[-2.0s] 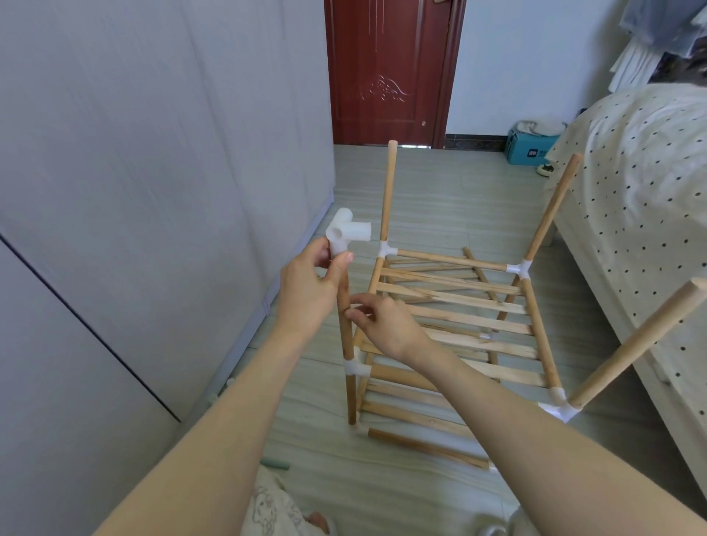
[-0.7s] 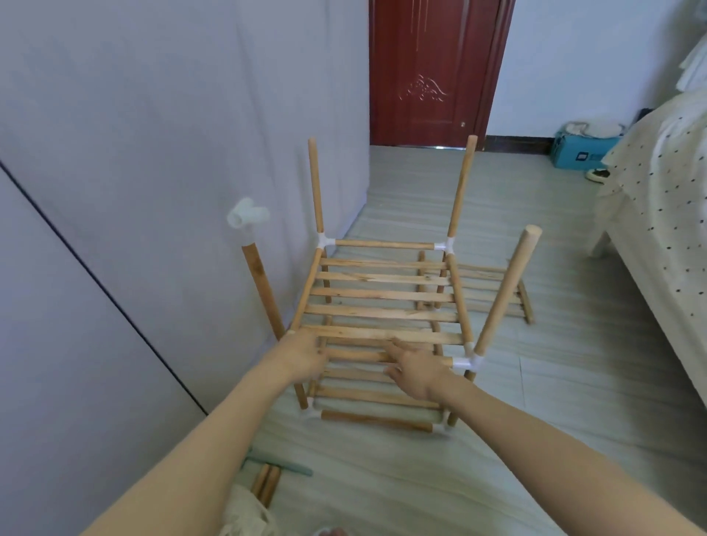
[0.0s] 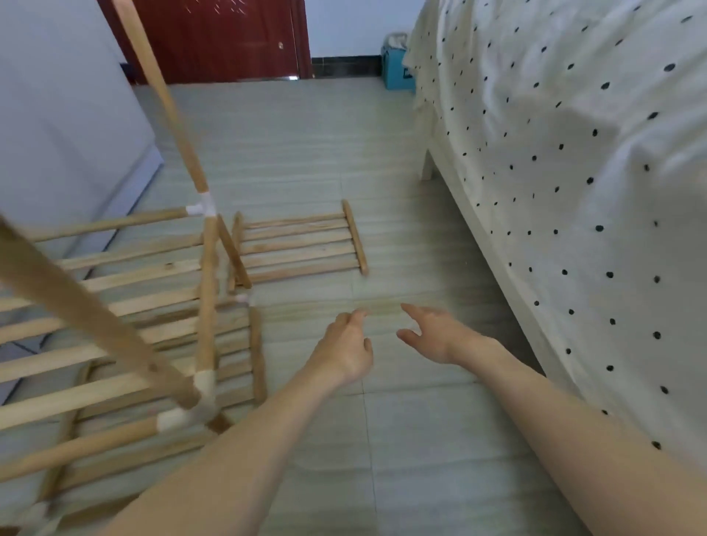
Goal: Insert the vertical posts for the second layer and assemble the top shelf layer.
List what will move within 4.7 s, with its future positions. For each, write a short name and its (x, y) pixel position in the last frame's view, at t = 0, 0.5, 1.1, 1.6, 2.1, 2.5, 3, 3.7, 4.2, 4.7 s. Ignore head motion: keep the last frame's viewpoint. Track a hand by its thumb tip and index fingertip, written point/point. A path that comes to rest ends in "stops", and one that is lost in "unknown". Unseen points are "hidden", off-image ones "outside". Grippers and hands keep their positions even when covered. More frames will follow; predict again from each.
wooden rack frame: (99, 332) (99, 332) (99, 332) (99, 332) (99, 332) (99, 332) (99, 332) (134, 354) (143, 382) (72, 408)
slatted wooden shelf panel: (298, 245) (298, 245) (321, 241) (378, 187) outside hidden hidden hidden hidden hidden
left hand: (366, 333)/(363, 303) (366, 291)/(356, 269) (370, 278)/(366, 262) (380, 252)/(390, 221) (378, 119)/outside unknown
right hand: (396, 326)/(401, 299) (403, 351)/(412, 305) (404, 350)/(413, 304) (418, 252)/(408, 263) outside unknown

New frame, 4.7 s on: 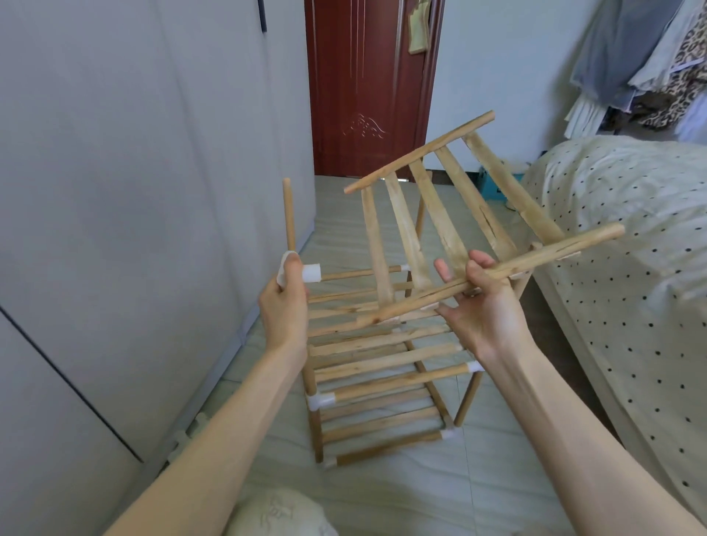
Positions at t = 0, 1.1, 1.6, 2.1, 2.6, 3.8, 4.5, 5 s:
slatted wooden shelf panel: (447, 219) (428, 255) (437, 202) (426, 202) (412, 221) (405, 229) (403, 226) (398, 208)
white plastic corner connector: (298, 270) (279, 269) (281, 268) (280, 267) (270, 270) (282, 266) (280, 267) (277, 272)
left hand: (293, 253)/(307, 281) (272, 247)/(287, 277) (274, 250)/(290, 265) (269, 249)/(288, 259) (324, 269)/(270, 249) (320, 251)/(277, 253) (318, 250)/(274, 252) (254, 309)/(257, 297)
right hand: (459, 265)/(467, 254) (415, 282)/(418, 281) (442, 232)/(445, 226) (425, 242)/(430, 238) (411, 254)/(416, 248) (408, 260)/(408, 253) (411, 254)/(402, 252) (318, 341)/(308, 353)

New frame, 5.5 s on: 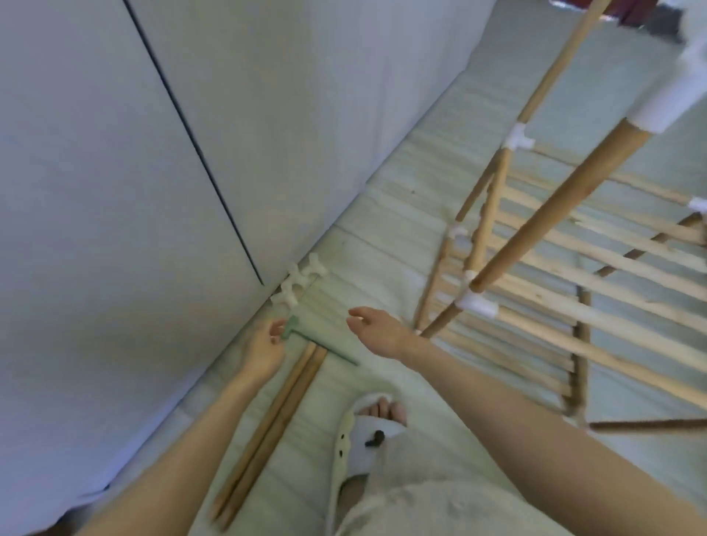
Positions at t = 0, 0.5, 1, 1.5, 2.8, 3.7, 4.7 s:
slatted wooden shelf panel: outside outside outside outside (684, 79) (693, 49) (686, 66)
white plastic corner connector: (285, 296) (291, 301) (333, 265) outside outside outside outside
left hand: (272, 339)/(282, 323) (285, 304)/(294, 287) (321, 263)/(332, 250) outside outside unknown
right hand: (347, 313)/(348, 309) (358, 342)/(364, 326) (366, 273)/(360, 263) outside outside unknown

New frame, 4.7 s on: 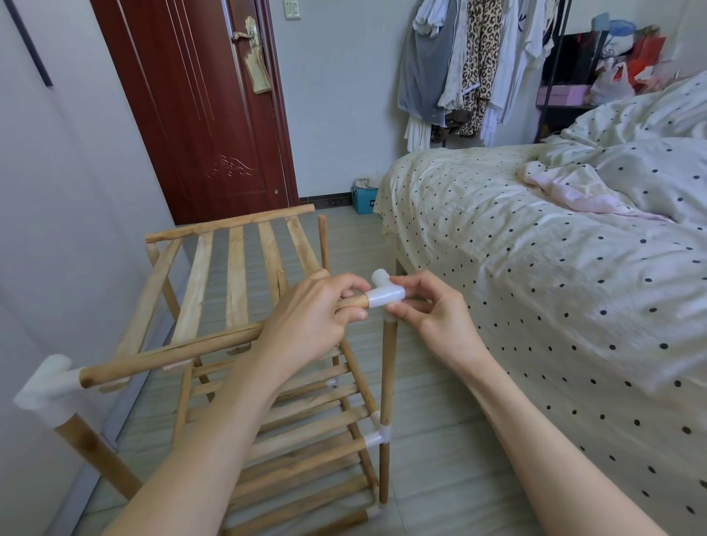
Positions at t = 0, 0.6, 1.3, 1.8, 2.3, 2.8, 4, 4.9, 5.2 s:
wooden rack frame: (287, 414) (287, 414) (287, 414) (289, 416) (291, 401) (256, 387) (199, 391) stops
slatted wooden shelf panel: (235, 280) (236, 282) (242, 283) (242, 282) (254, 265) (219, 259) (179, 270) stops
white plastic corner connector: (386, 293) (390, 299) (384, 302) (387, 300) (367, 308) (79, 297) stops
left hand: (367, 306)/(373, 277) (357, 311)/(356, 313) (356, 303)/(357, 304) (349, 314)/(324, 317) (316, 319)/(302, 316) (146, 320)/(144, 304) outside outside (54, 513)/(65, 516)
right hand: (386, 303)/(390, 283) (410, 237)/(364, 259) (389, 239)/(345, 266) (380, 279)/(362, 290) (367, 286)/(355, 304) (191, 373)/(196, 376) outside outside outside

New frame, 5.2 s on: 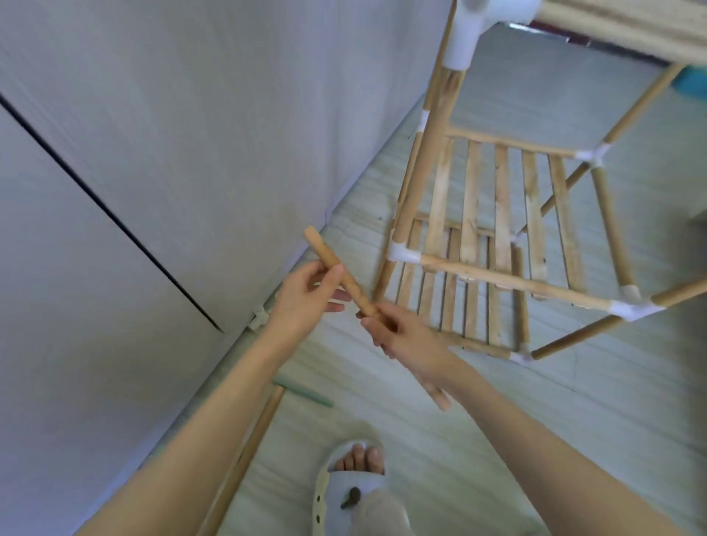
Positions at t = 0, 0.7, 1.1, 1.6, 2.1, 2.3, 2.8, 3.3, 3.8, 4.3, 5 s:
white plastic corner connector: (477, 17) (482, 30) (464, 39) (443, 54) (432, 65) (434, 64) (415, 51) (458, 33) (446, 29) stops
wooden rod: (376, 317) (672, 128) outside outside outside outside (697, 122) outside (666, 77) stops
white plastic corner connector: (258, 319) (258, 319) (258, 319) (258, 319) (258, 319) (258, 319) (258, 319) (258, 319) (258, 319) (270, 328) (335, 344)
left hand: (338, 265)/(346, 274) outside outside outside (418, 17)/outside (418, 17)/outside (391, 3)/outside outside (262, 339)/(272, 316) (260, 327)/(264, 312) (321, 341)/(331, 329)
right hand: (362, 317)/(362, 327) (691, 116)/(659, 180) outside outside outside outside outside/(642, 34) (640, 112)/(648, 24) (362, 334)/(362, 319) (358, 401)/(358, 373) (375, 341)/(370, 342)

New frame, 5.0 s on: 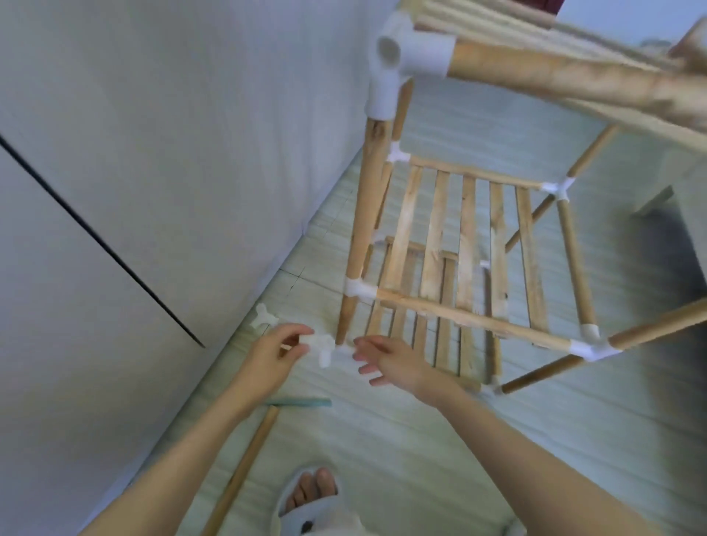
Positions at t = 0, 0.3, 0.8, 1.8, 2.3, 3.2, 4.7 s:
wooden rack frame: (475, 249) (475, 249) (475, 249) (475, 249) (475, 249) (475, 249) (494, 270)
slatted wooden shelf panel: (563, 39) (563, 39) (563, 39) (563, 39) (563, 39) (563, 39) (603, 95)
wooden rod: (597, 83) (597, 83) (597, 83) (508, 109) (513, 111) (508, 119) (454, 64)
white plastic corner connector: (319, 346) (440, 302) outside outside outside outside (630, 174)
left hand: (305, 346)/(315, 334) (415, 291)/(446, 274) outside outside outside outside (663, 31)/(680, 101)
right hand: (358, 341)/(353, 344) (469, 281)/(445, 295) unknown

